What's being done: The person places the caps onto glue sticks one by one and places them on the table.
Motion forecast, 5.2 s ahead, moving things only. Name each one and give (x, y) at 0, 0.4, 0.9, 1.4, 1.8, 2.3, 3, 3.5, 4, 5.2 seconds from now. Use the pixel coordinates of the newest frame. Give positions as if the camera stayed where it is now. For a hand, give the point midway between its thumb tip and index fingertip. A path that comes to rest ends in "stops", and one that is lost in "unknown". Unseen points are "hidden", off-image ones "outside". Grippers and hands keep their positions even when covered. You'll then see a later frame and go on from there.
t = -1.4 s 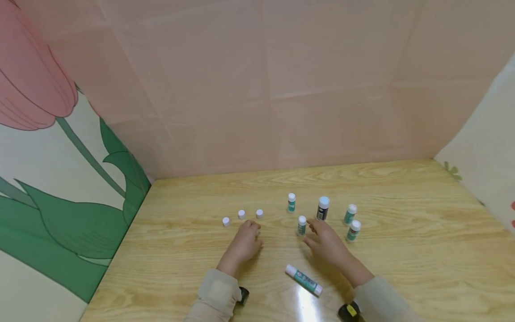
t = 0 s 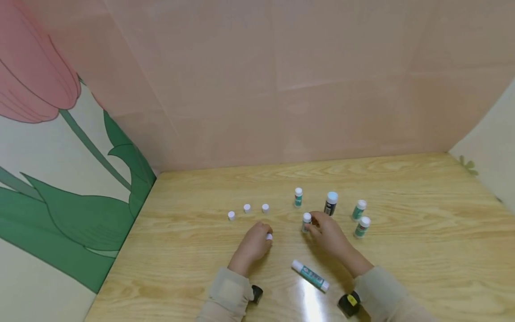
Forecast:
white glue stick cap: (270, 237) (272, 238) (274, 239) (279, 240) (281, 239) (284, 235) (287, 234) (288, 234) (291, 234) (295, 237)
green and white glue stick: (307, 224) (309, 225) (312, 230) (313, 232) (312, 234) (311, 238) (310, 239) (309, 241) stops
left hand: (285, 237) (287, 239) (289, 236) (293, 237) (295, 236) (297, 233) (300, 232) (301, 232) (303, 233) (307, 235)
right hand: (319, 221) (322, 225) (325, 231) (324, 232) (323, 234) (322, 239) (320, 241) (320, 243) stops

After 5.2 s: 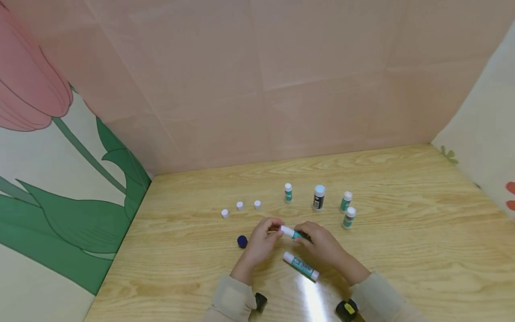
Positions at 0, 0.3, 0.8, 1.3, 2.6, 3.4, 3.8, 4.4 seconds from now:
white glue stick cap: (285, 230) (286, 231) (287, 235) (288, 237) (292, 242) stops
green and white glue stick: (298, 236) (298, 237) (298, 239) (298, 241) (302, 246) (304, 247) (304, 247) (309, 250)
left hand: (297, 227) (298, 229) (300, 232) (301, 235) (294, 237) (281, 233) (276, 232) (265, 233)
right hand: (307, 236) (308, 236) (307, 238) (308, 240) (312, 248) (315, 249) (316, 244) (320, 224)

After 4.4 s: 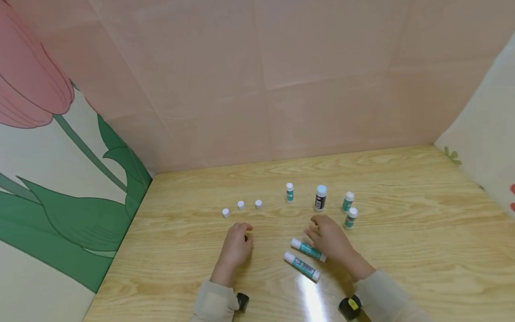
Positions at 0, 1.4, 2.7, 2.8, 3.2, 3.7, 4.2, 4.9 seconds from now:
dark blue glue stick cap: (246, 238) (245, 239) (244, 241) (244, 241) (245, 242) (246, 242) (249, 242) (257, 243)
left hand: (266, 233) (260, 237) (261, 239) (261, 239) (262, 243) (264, 241) (266, 240) (273, 239)
right hand: (322, 225) (335, 206) (332, 199) (331, 198) (331, 196) (332, 195) (329, 200) (328, 206)

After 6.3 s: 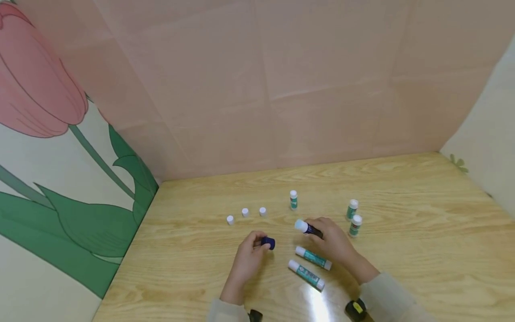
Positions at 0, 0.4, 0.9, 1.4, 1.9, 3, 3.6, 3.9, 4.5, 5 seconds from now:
dark blue glue stick cap: (268, 243) (271, 242) (271, 241) (274, 242) (276, 242) (280, 244) (280, 244) stops
dark blue glue stick: (311, 230) (309, 234) (307, 238) (305, 241) (304, 244) (302, 247) stops
left hand: (281, 239) (283, 238) (283, 238) (285, 239) (287, 239) (291, 241) (291, 241) (292, 242) stops
right hand: (319, 229) (318, 233) (314, 238) (313, 242) (312, 245) (309, 248) stops

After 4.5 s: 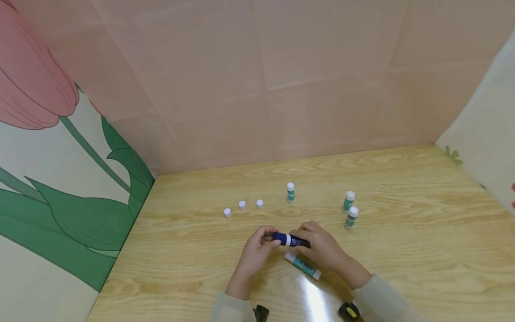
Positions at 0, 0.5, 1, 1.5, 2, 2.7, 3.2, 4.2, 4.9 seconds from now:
dark blue glue stick cap: (279, 238) (280, 238) (282, 239) (282, 239) (282, 240) (282, 239) (282, 235) (288, 231) (299, 227)
dark blue glue stick: (299, 241) (299, 242) (298, 242) (298, 242) (298, 242) (298, 242) (298, 239) (305, 234) (313, 232)

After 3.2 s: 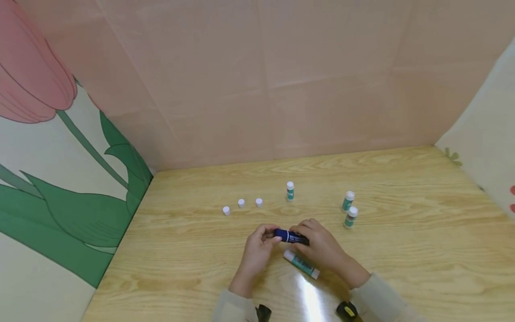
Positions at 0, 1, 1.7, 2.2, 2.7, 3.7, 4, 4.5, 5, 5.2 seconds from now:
dark blue glue stick cap: (281, 234) (288, 230) (298, 226) (301, 228) stops
dark blue glue stick: (298, 238) (304, 234) (312, 232) (314, 234) (315, 235) (317, 235) (322, 238) stops
left hand: (294, 232) (293, 232) (288, 230) (282, 227) (274, 226) (259, 222) (256, 220) (250, 215) stops
right hand: (304, 239) (312, 235) (321, 232) (325, 235) (326, 236) (328, 236) (335, 233) (348, 223) (362, 216) (365, 214)

